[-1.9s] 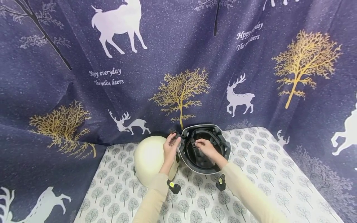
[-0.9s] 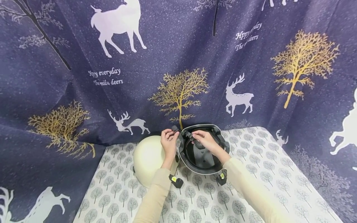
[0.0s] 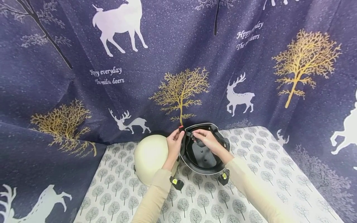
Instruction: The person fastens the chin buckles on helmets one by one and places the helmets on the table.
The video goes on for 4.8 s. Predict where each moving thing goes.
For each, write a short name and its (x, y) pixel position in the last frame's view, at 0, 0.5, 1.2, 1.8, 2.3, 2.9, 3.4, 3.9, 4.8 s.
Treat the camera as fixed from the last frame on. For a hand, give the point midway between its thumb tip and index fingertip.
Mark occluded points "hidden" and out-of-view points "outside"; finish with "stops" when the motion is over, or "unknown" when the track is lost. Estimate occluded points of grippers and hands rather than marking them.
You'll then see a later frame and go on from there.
left hand: (182, 130) (186, 134) (187, 136) (189, 137) (193, 138) (192, 138) (190, 141) (188, 148) (188, 151)
right hand: (192, 134) (196, 130) (196, 132) (196, 134) (197, 136) (196, 135) (202, 137) (205, 141) (221, 132)

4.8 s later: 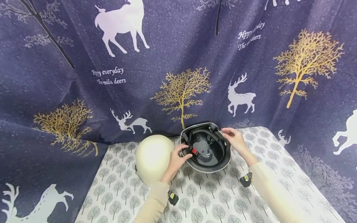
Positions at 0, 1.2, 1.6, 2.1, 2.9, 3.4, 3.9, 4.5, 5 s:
white helmet with black lining: (205, 147) (206, 149) (205, 148) (202, 148) (205, 146) (208, 145) (208, 145) (204, 141) (202, 141)
left hand: (189, 151) (187, 152) (185, 149) (183, 146) (191, 139) (196, 138) (197, 137) (194, 138) (195, 139)
right hand: (222, 133) (227, 140) (225, 141) (221, 145) (218, 152) (213, 162) (214, 168) (211, 164) (207, 162)

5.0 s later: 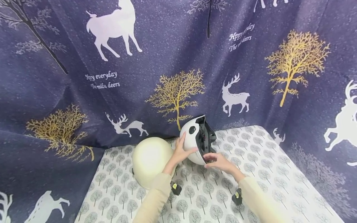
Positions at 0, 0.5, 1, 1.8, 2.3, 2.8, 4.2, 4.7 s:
white helmet with black lining: (197, 141) (197, 141) (196, 141) (188, 140) (190, 141) (191, 141) (199, 143) (204, 145)
right hand: (203, 162) (205, 139) (196, 128) (198, 127) (202, 129) (207, 127) (212, 125) (217, 128)

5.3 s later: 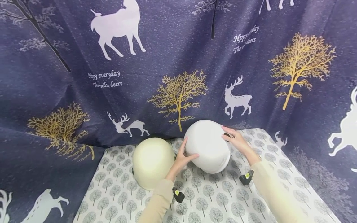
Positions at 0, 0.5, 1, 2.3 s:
right hand: (222, 131) (223, 133) (221, 137) (218, 137)

